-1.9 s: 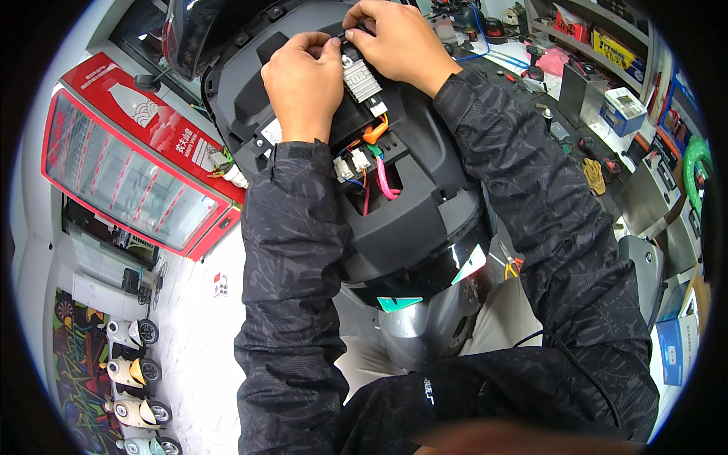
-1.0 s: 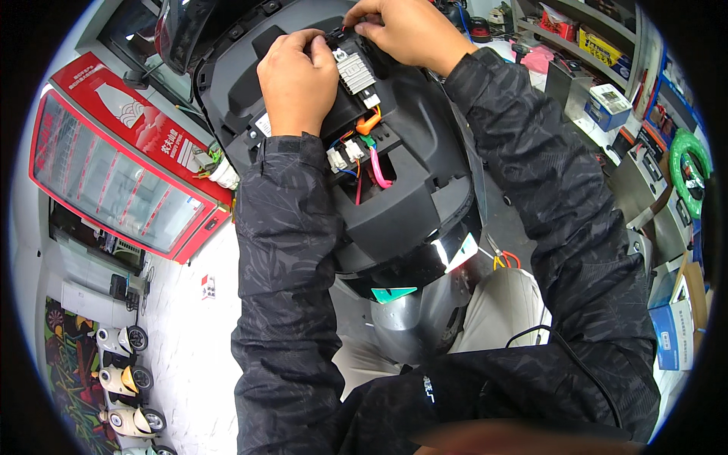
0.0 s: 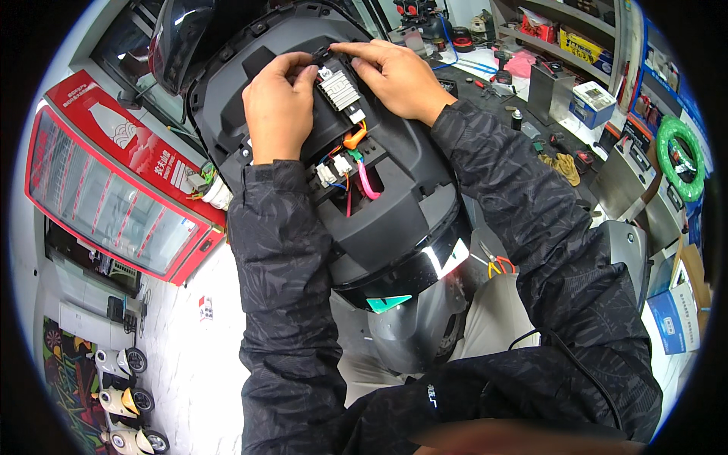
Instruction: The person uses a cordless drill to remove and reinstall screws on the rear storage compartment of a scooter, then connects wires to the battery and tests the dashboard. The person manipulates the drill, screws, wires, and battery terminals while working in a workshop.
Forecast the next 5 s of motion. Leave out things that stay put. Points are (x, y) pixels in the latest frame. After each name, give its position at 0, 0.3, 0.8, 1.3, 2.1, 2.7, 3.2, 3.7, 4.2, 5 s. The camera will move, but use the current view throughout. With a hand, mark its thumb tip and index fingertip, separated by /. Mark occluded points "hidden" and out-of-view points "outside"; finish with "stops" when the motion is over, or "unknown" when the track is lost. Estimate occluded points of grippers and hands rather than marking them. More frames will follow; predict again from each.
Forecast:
left hand: (311, 69)/(306, 62) (314, 65)/(301, 59) (269, 56)/(268, 49) (216, 81)/(214, 73) (233, 140)/(199, 135) (300, 193)/(240, 169) (314, 425)/(302, 409) outside (177, 419)/(183, 416) (183, 392)/(186, 398)
right hand: (358, 64)/(338, 51) (359, 64)/(340, 51) (368, 82)/(374, 67) (372, 80)/(380, 70) (378, 71)/(349, 41) (387, 73)/(372, 48) (541, 295)/(543, 285) (562, 331)/(569, 333) (224, 309)/(253, 316) (223, 121)/(219, 131)

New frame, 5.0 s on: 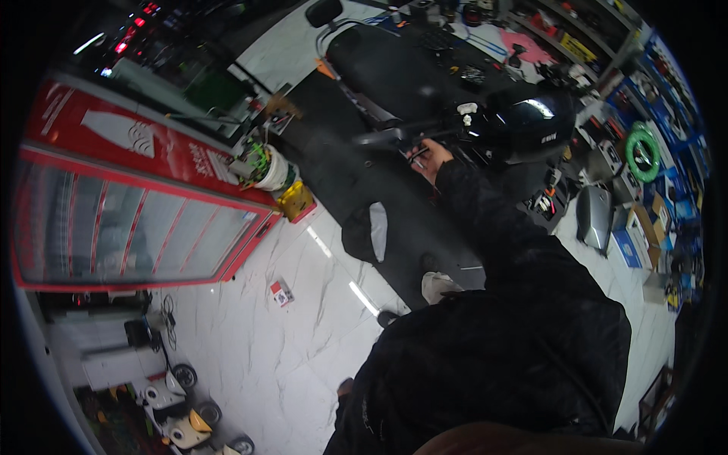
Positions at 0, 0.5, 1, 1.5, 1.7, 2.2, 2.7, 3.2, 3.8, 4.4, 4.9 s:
scooter handlebar with dashboard: (506, 119) (530, 132) (540, 116) stops
left hand: (355, 375)/(354, 378) (331, 317)/(326, 316) (337, 247)/(336, 247) (435, 270)/(426, 262) (468, 265)/(462, 252) (500, 247)/(493, 241) (491, 259)/(482, 257) (525, 249)/(520, 253) (531, 83)/(517, 77) (495, 83)/(487, 105) (564, 146)/(561, 167)
right hand: (422, 138)/(418, 146) (523, 186)/(519, 204) (491, 405)/(484, 405) (504, 418)/(493, 419) (528, 416)/(519, 418) (569, 385)/(561, 388) (623, 325)/(618, 330) (642, 214)/(640, 220) (631, 183)/(632, 188) (596, 116)/(597, 121) (574, 103)/(576, 107)

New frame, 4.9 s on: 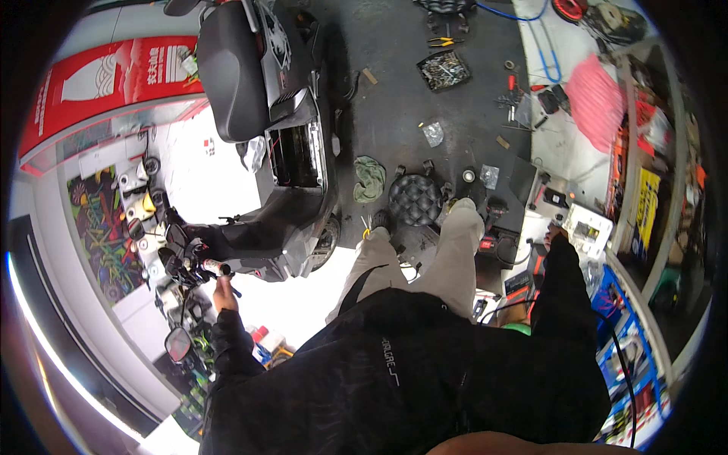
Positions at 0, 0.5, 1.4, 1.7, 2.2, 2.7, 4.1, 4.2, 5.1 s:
silver battery box with black handle: (552, 197) (552, 197) (538, 189) (507, 164) (397, 135) (376, 155) (323, 154) (323, 154) (351, 157)
scooter handlebar with dashboard: (188, 256) (177, 244) (182, 258) (184, 256) (188, 262) (182, 260) (213, 270) stops
left hand: (224, 276)/(229, 276) (202, 260)/(202, 259) (217, 307)/(217, 308) (222, 307)/(223, 309) (220, 320)/(215, 319) (224, 333)/(220, 327) (308, 267)/(289, 276) (355, 232)/(349, 239) (399, 156)/(401, 160)
right hand: (550, 223)/(548, 228) (572, 210)/(563, 214) (555, 184)/(548, 185) (525, 153)/(530, 166) (408, 143)/(424, 133) (389, 168)/(395, 161) (243, 86)/(231, 85) (242, 87)/(232, 85) (230, 95)/(221, 98)

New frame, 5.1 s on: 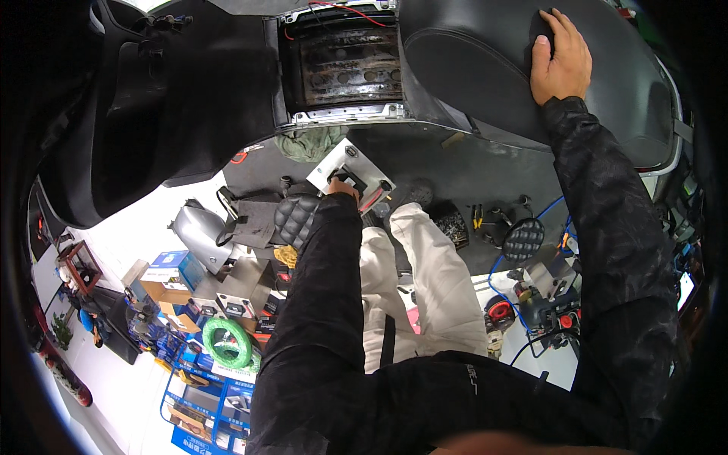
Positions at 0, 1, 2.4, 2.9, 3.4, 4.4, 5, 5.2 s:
silver battery box with black handle: (350, 176) (304, 160) stops
red and black power cable with plug: (347, 10) (347, 10) outside (322, 27) (333, 77) (368, 110) (378, 119) (380, 119)
left hand: (354, 204)/(349, 201) (312, 180)/(306, 175) (336, 8)/(339, 3) (286, 13)/(306, 2) (278, 132)/(287, 117) (334, 188)/(324, 183) (331, 168)/(336, 171) (330, 168)/(337, 170)
right hand: (541, 36)/(544, 10) (543, 44)/(548, 14) (541, 65)/(542, 30) (534, 63)/(538, 29) (540, 46)/(542, 21) (358, 171)/(354, 167) (370, 188)/(364, 180) (366, 185)/(360, 178)

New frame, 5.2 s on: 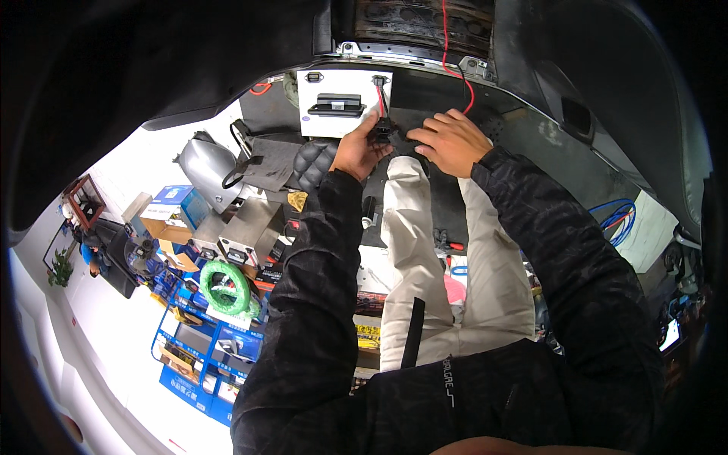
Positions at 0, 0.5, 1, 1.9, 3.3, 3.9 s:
red and black power cable with plug: (457, 73) (458, 63) (459, 72) (461, 63) (452, 41) (453, 55)
left hand: (376, 116)/(385, 120) (367, 121)/(379, 114) (390, 119)/(391, 112) (400, 126)/(401, 127) (395, 156)/(382, 152) unknown
right hand: (421, 149)/(415, 138) (413, 143)/(413, 131) (409, 153)/(416, 143) (416, 140)/(412, 121) (406, 150)/(401, 130) (615, 210)/(620, 174)

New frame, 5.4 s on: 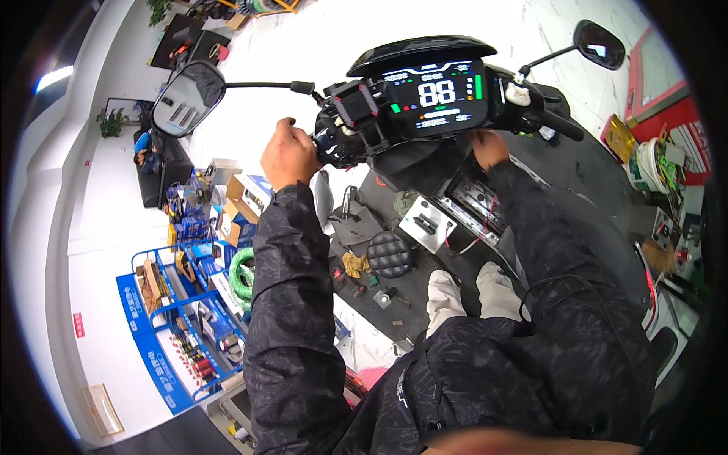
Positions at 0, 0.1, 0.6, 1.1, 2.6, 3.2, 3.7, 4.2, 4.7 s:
scooter handlebar with dashboard: (430, 100) (431, 98) (418, 94) (427, 85) (428, 82) (430, 82) (433, 82) (450, 86) (448, 103)
left hand: (294, 127)/(292, 122) (292, 127)/(290, 121) (301, 134)/(299, 136) (302, 127)/(300, 132) (301, 126)/(301, 128) (302, 126)/(301, 128) (332, 137)/(309, 124) (359, 148)/(323, 110) (395, 202)/(334, 176)
right hand: (467, 132)/(473, 134) (500, 157)/(505, 164) (532, 85)/(536, 94) (537, 86)/(540, 86) (539, 84)/(542, 83) (542, 85)/(544, 84) (545, 85)/(547, 84) (541, 123)/(552, 95) (532, 96)/(526, 57)

